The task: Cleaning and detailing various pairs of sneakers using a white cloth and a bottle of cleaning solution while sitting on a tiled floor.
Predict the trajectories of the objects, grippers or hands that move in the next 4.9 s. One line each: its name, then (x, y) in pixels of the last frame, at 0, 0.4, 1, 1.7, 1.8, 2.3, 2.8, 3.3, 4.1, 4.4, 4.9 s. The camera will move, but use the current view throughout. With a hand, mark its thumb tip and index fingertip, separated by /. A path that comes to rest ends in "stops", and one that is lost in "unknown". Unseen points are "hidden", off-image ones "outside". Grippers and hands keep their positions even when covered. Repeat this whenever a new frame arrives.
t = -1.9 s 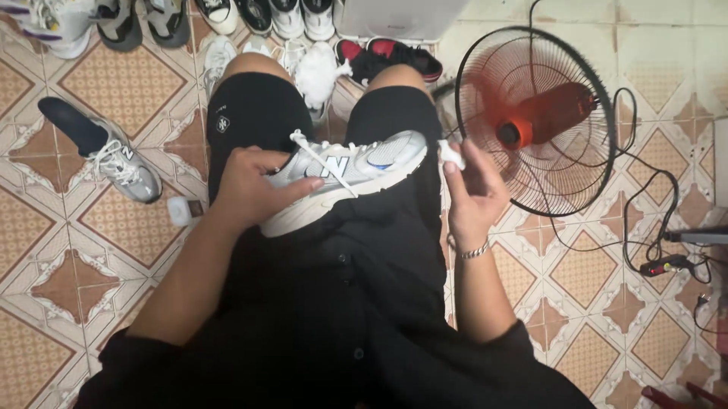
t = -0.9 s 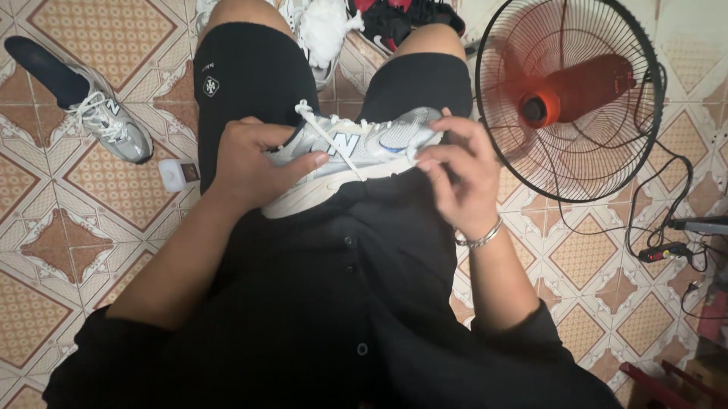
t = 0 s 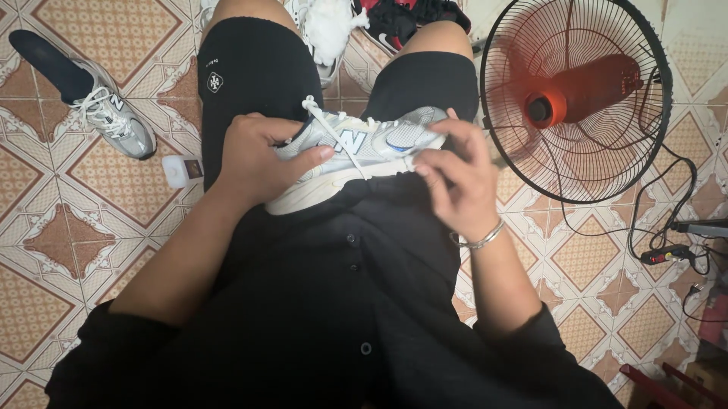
silver New Balance sneaker: (355, 155) (355, 152) (355, 151) (350, 156) (350, 156) (386, 147) (408, 143) (410, 142) stops
small white cleaning wipe: (416, 162) (430, 146) (429, 147) (432, 144) (412, 154) (430, 151) (410, 174) (409, 173) (398, 185) (413, 175) (412, 177)
left hand: (329, 154)/(316, 145) (329, 148)/(317, 141) (327, 150)/(312, 144) (323, 152)/(311, 147) (324, 153)/(315, 145) (369, 142)/(347, 157) (394, 139)/(388, 144) (397, 142)/(390, 144) (392, 140)/(385, 144) stops
right hand: (422, 158)/(426, 157) (433, 148)/(432, 144) (437, 150)/(432, 146) (432, 142)/(433, 141) (425, 150)/(427, 149) (434, 151)/(435, 151) (411, 179)/(414, 175) (405, 180)/(408, 176) (404, 188)/(402, 182) (413, 182)/(416, 179) (412, 172)/(416, 171)

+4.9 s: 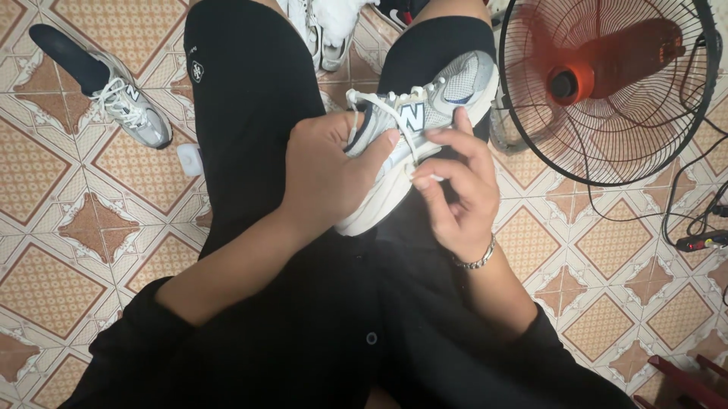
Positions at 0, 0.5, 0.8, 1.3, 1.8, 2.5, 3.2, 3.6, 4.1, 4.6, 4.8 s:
silver New Balance sneaker: (414, 134) (414, 137) (411, 136) (419, 136) (424, 137) (436, 147) (510, 186) (434, 170) (379, 140) (364, 132) (364, 129)
small white cleaning wipe: (419, 175) (419, 184) (417, 181) (410, 197) (420, 199) (452, 203) (577, 208) (529, 155) (488, 127) (480, 129) (472, 134)
left hand: (394, 133)/(391, 138) (395, 140)/(388, 145) (390, 137)/(384, 146) (398, 141)/(387, 153) (416, 149)/(380, 169) (450, 142)/(442, 147) (552, 174)/(563, 113) (513, 110)/(517, 76) (474, 79)/(478, 40) (460, 71)/(460, 26) (458, 72)/(456, 27)
right hand: (419, 170)/(423, 169) (414, 177)/(414, 177) (416, 173)/(419, 174) (403, 188)/(408, 187) (408, 201)/(411, 198) (432, 204)/(440, 197) (602, 210)/(583, 208) (521, 154)/(527, 153) (476, 124)/(479, 122) (463, 123)/(466, 122) (462, 126)/(464, 127)

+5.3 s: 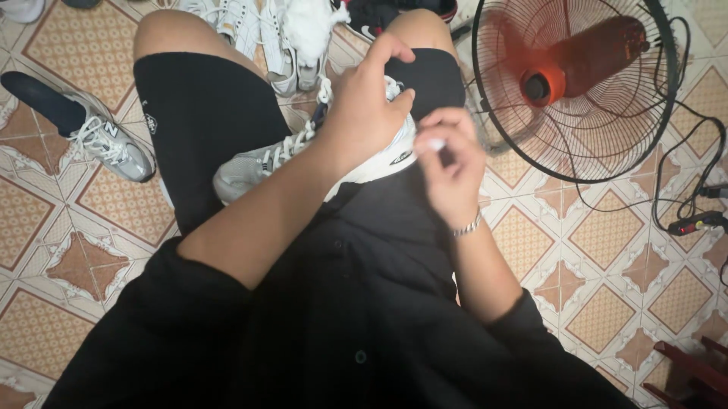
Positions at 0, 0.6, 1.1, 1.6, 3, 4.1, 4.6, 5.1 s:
silver New Balance sneaker: (323, 153) (318, 154) (319, 152) (320, 150) (320, 147) (392, 186) (393, 181) (401, 180)
small white cleaning wipe: (435, 144) (428, 148) (425, 147) (437, 137) (403, 159) (452, 224) (450, 244) (443, 267)
left hand: (407, 94)/(404, 55) (403, 90)/(398, 55) (405, 86)/(399, 53) (406, 86)/(398, 55) (264, 200)/(257, 147) (405, 243)/(400, 213) (411, 248)/(407, 224) (419, 246)/(413, 224)
right hand: (412, 141)/(417, 140) (417, 139)/(419, 141) (404, 143)/(410, 142) (418, 138)/(423, 135) (389, 157)/(395, 148) (440, 221)/(442, 220) (431, 238)/(436, 234) (427, 257)/(433, 251)

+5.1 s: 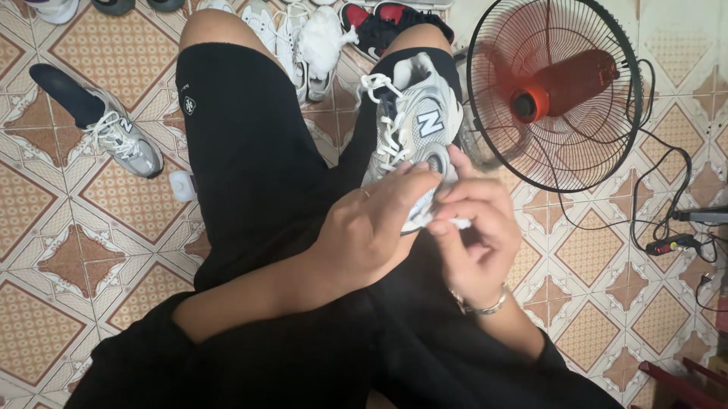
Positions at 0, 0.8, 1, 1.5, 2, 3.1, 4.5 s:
silver New Balance sneaker: (416, 139) (426, 143) (430, 145) (429, 137) (487, 162) (404, 197) (390, 208)
small white cleaning wipe: (450, 223) (460, 236) (487, 219) (477, 229) (621, 217) (508, 159) (474, 192)
left hand: (429, 204)/(428, 172) (470, 238)/(439, 220) (468, 237)/(451, 230) (471, 216)/(450, 203) (496, 226)/(490, 153) (347, 212)/(353, 198) (328, 214)/(330, 204)
right hand: (437, 214)/(442, 210) (443, 231)/(452, 225) (469, 219)/(472, 214) (456, 216)/(458, 213) (626, 219)/(620, 205) (512, 154)/(502, 164) (480, 190)/(472, 193)

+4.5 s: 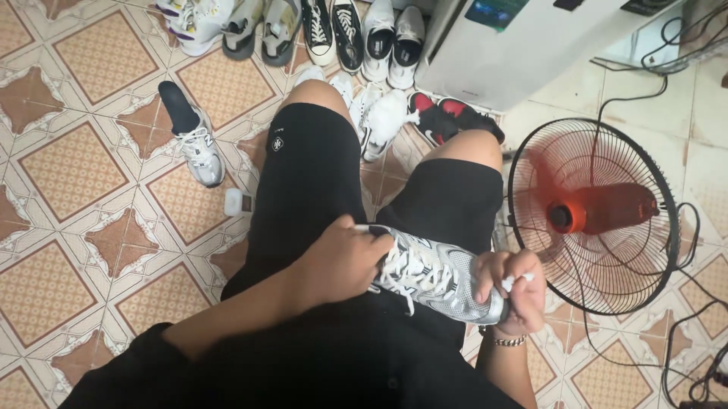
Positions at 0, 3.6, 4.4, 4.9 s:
silver New Balance sneaker: (427, 273) (257, 128) stops
small white cleaning wipe: (515, 281) (555, 273) (523, 203) (501, 228)
white sneaker with grey stripes: (381, 133) (356, 117) (418, 165) (429, 192)
left hand: (375, 262)/(380, 253) (346, 114)/(347, 108) (370, 182)/(334, 179) (385, 245)/(400, 206)
right hand: (521, 280)/(513, 281) (557, 272)/(568, 269) (520, 202)/(534, 199) (500, 232)/(511, 224)

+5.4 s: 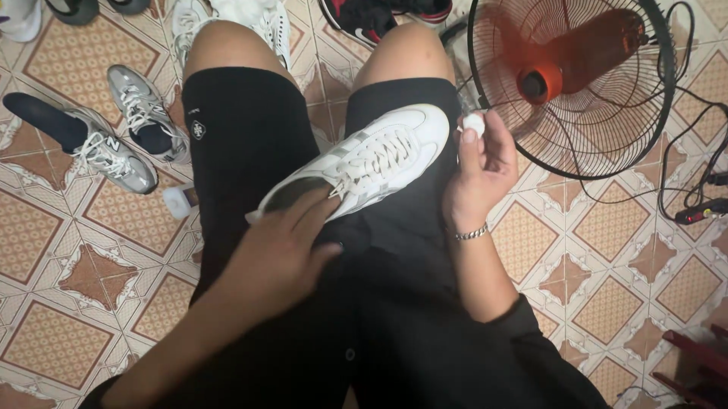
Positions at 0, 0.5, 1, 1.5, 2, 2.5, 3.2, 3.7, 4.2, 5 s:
small white cleaning wipe: (472, 125) (473, 126) (455, 142) (421, 131) (433, 134) (433, 128) (426, 127) (390, 150) (411, 145) (395, 144)
white sneaker with grey stripes: (362, 168) (368, 159) (351, 163) (344, 166) (344, 171) (343, 174) (340, 149) (338, 137) stops
left hand: (331, 245)/(334, 198) (350, 187)/(359, 166) (348, 190)/(357, 166) (347, 198)/(353, 167) (351, 208)/(355, 175) (354, 215)/(355, 182) (333, 154)/(344, 133) (326, 117)/(344, 121) (326, 108)/(344, 119) (312, 90)/(338, 110)
right hand: (469, 133)/(490, 112) (477, 134)/(484, 116) (457, 145)/(469, 132) (421, 134)/(429, 128) (428, 135)/(433, 130) (436, 130)/(439, 126) (426, 131)/(432, 127) (389, 151)/(393, 147) (412, 142)/(412, 140) (391, 141)/(396, 140)

